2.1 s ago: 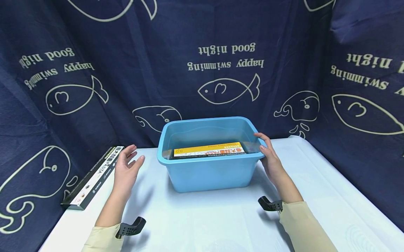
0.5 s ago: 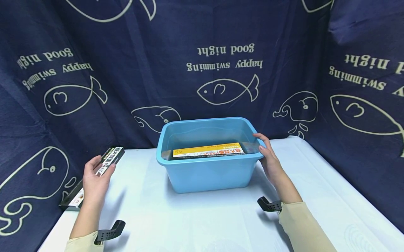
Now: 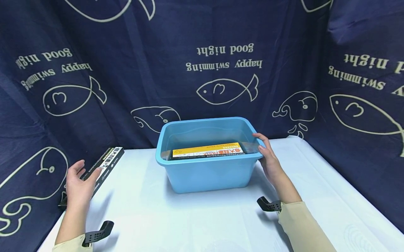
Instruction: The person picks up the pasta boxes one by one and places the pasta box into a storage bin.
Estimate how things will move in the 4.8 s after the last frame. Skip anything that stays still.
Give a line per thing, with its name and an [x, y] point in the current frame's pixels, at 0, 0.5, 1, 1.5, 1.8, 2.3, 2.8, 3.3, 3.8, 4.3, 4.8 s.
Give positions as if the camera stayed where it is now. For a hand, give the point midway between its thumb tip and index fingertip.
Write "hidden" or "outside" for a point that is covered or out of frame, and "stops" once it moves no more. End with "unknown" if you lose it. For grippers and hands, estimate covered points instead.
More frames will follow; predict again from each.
black and white pasta box: [100, 172] [100, 172] [100, 172] [100, 172] [97, 176] [98, 175] [97, 174] [96, 173] [95, 171] [94, 169] [91, 169]
left hand: [87, 165] [74, 173] [73, 179] [73, 185] [76, 189] [77, 195] [75, 195] [75, 189] [74, 182] [71, 177] [69, 175]

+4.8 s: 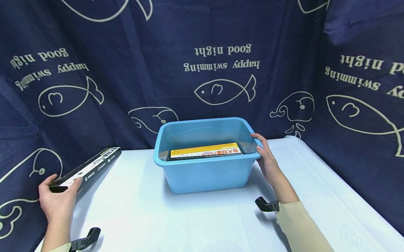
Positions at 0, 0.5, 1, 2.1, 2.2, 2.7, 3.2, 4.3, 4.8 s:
black and white pasta box: [88, 170] [88, 169] [88, 169] [90, 158] [90, 157] [94, 150] [101, 145] [120, 140] [130, 139]
left hand: [65, 177] [62, 178] [63, 177] [63, 169] [63, 168] [64, 162] [69, 158] [83, 153] [91, 151]

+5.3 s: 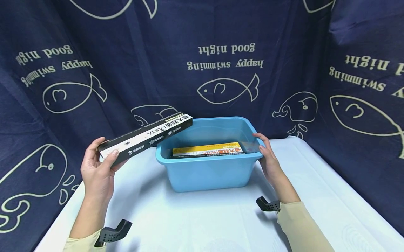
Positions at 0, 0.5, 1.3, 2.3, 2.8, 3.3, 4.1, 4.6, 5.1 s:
black and white pasta box: [148, 137] [163, 135] [182, 136] [192, 140] [198, 139] [203, 139] [207, 140] [207, 148] [207, 148]
left hand: [111, 145] [126, 137] [149, 131] [166, 127] [168, 128] [172, 130] [176, 133] [174, 131] [172, 131]

